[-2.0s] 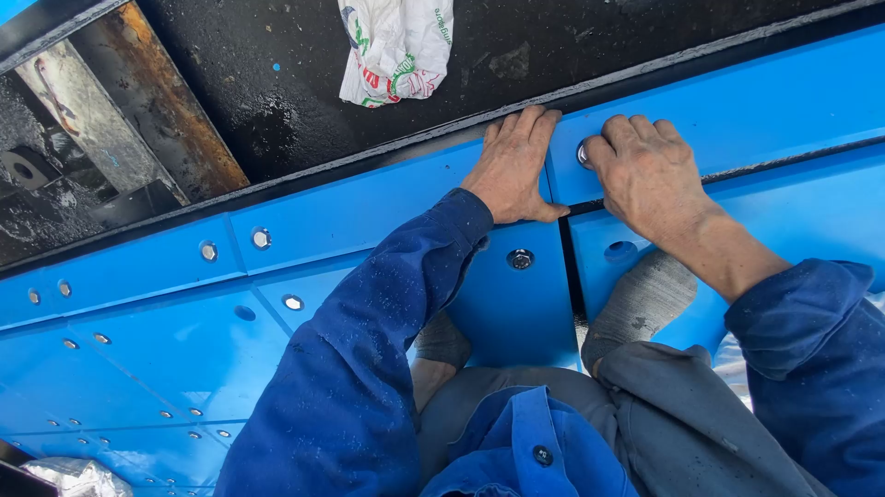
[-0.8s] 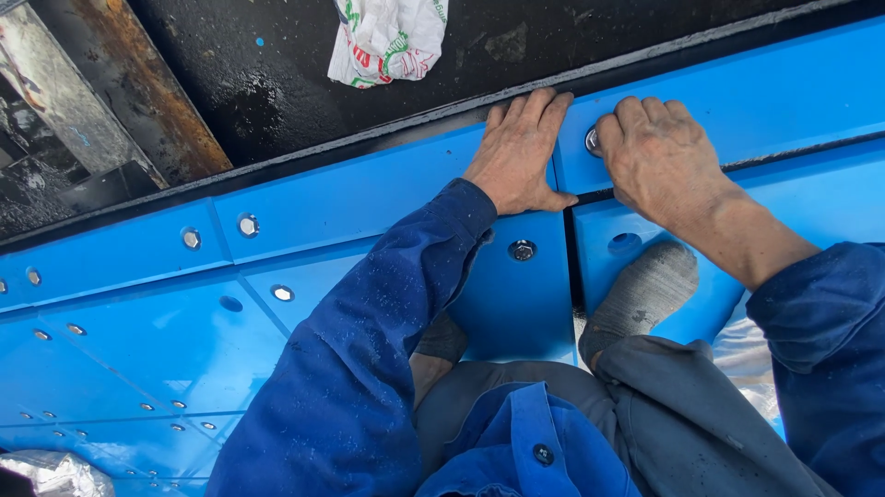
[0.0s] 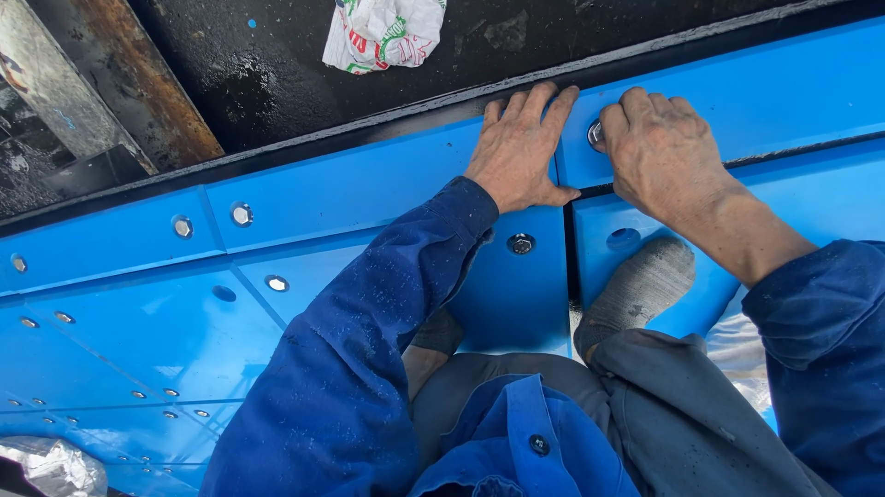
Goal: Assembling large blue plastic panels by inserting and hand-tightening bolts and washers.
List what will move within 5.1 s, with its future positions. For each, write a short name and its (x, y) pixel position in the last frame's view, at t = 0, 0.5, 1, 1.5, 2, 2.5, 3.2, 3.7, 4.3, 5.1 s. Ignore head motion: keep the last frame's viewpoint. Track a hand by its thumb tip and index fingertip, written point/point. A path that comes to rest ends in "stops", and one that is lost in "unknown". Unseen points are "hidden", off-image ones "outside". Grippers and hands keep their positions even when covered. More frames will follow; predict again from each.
right hand: (606, 140)/(621, 127) (601, 145)/(627, 132) (597, 142)/(616, 131) (622, 145)/(605, 125) (597, 149)/(609, 123) (600, 137)/(611, 120) (603, 139)/(609, 125) (603, 154)/(622, 137) (587, 146)/(628, 145) (593, 145)/(622, 131)

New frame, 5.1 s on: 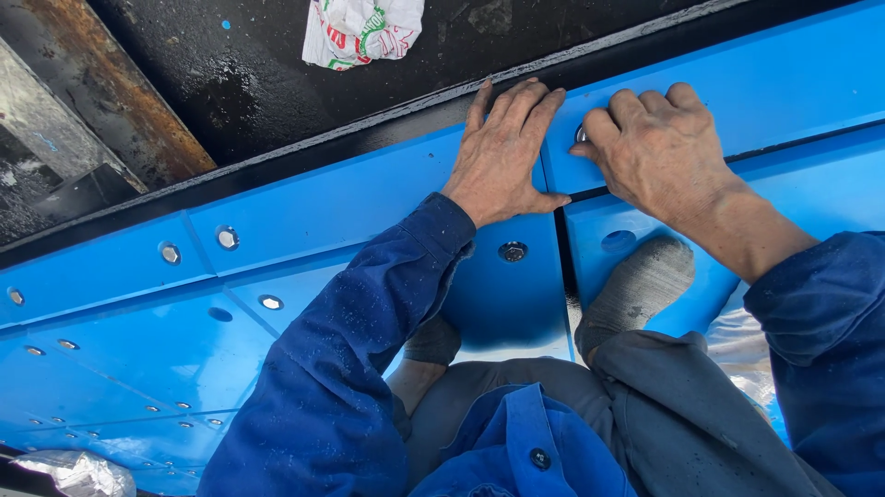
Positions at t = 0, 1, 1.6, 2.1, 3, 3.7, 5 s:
right hand: (582, 147)/(612, 131) (596, 140)/(603, 118) (576, 168)/(627, 135) (586, 147)/(611, 128) (592, 141)/(604, 120) (609, 141)/(616, 102) outside

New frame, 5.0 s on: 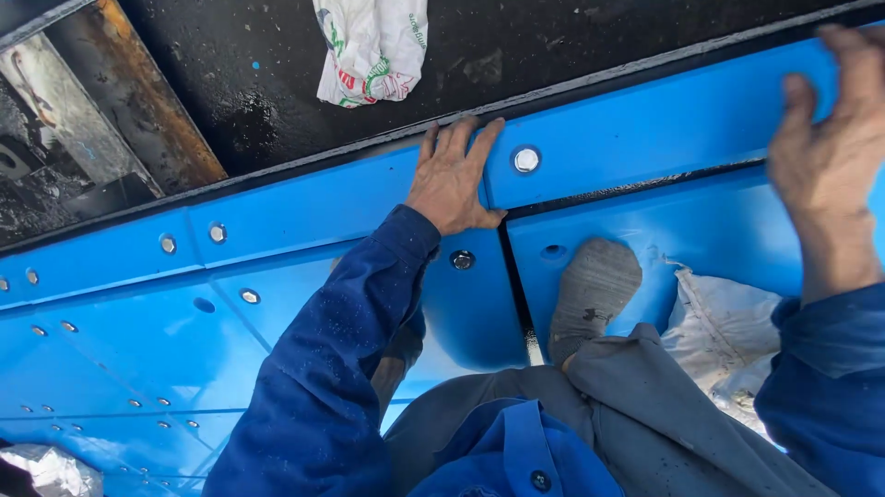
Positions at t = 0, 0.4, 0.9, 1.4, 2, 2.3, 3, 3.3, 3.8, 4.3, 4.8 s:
silver hex bolt with washer: (526, 160) (523, 164) (523, 159) (525, 164) (525, 162) (527, 159) (526, 158) (530, 155) (529, 158) (633, 171) (679, 222)
right hand: (807, 97)/(818, 62) (535, 169)/(527, 157) (525, 172)/(546, 153) (539, 162)/(527, 154) (538, 164)/(528, 149) (523, 165)/(528, 147) (523, 177)/(546, 149) (528, 166)/(540, 144) (539, 174)/(535, 159) (622, 177)/(619, 173) (668, 228)/(671, 216)

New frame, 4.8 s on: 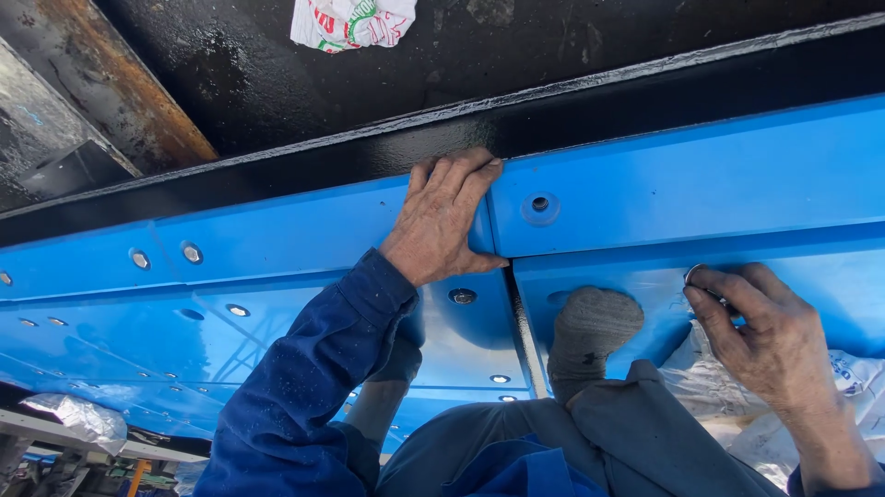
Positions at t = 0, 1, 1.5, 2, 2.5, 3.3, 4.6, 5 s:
silver hex bolt with washer: (705, 286) (547, 219) (534, 205) (537, 197) (541, 206) (527, 214) (531, 216) (534, 207)
right hand: (692, 297)/(697, 281) (551, 243)/(554, 223) (544, 228)/(552, 214) (551, 218)/(546, 210) (566, 225)/(564, 205) (548, 231)/(532, 217) (544, 227)/(539, 207) (543, 222)/(550, 197)

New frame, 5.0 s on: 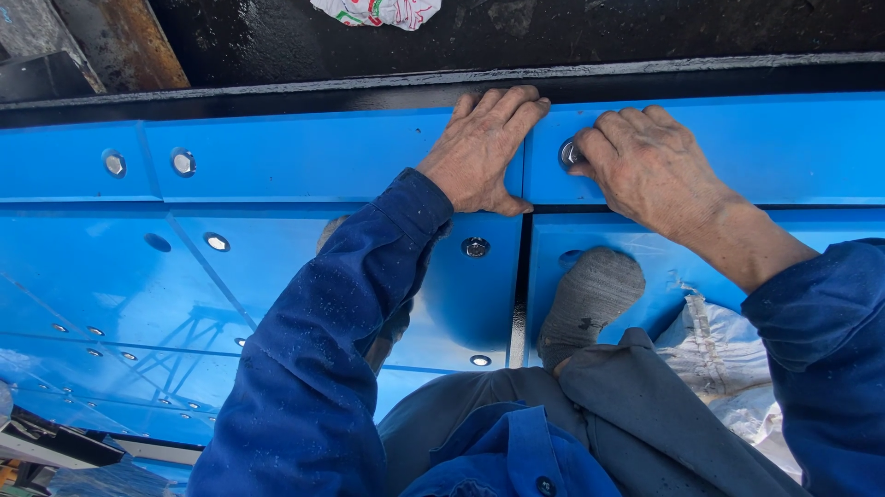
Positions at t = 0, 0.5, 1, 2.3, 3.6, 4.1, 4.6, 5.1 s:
right hand: (577, 169)/(587, 146) (573, 172)/(581, 150) (576, 177)/(579, 151) (578, 168)/(595, 159) (604, 170)/(582, 157) (584, 174)/(580, 151) (566, 181)/(604, 153) (575, 173)/(585, 149)

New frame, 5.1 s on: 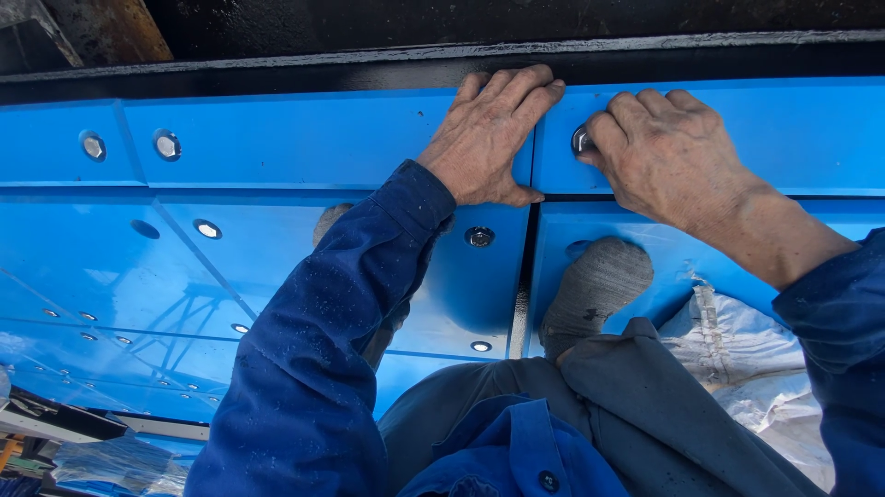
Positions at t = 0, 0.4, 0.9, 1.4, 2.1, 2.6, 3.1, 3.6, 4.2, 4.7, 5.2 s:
left hand: (534, 208)/(560, 89) (533, 208)/(560, 88) (538, 204)/(562, 84) (537, 205)/(560, 86) (539, 208)/(562, 71) (545, 210)/(566, 78) (545, 205)/(558, 77) (541, 207)/(560, 75) (514, 205)/(507, 65) (225, 318)/(124, 252) (370, 421)/(340, 368)
right hand: (590, 158)/(601, 132) (590, 155)/(608, 132) (587, 156)/(603, 132) (585, 157)/(608, 135) (584, 152)/(611, 147) (603, 158)/(591, 135) (581, 154)/(608, 134) (589, 156)/(602, 136) (602, 152)/(632, 104) (534, 209)/(527, 87) (545, 184)/(532, 85)

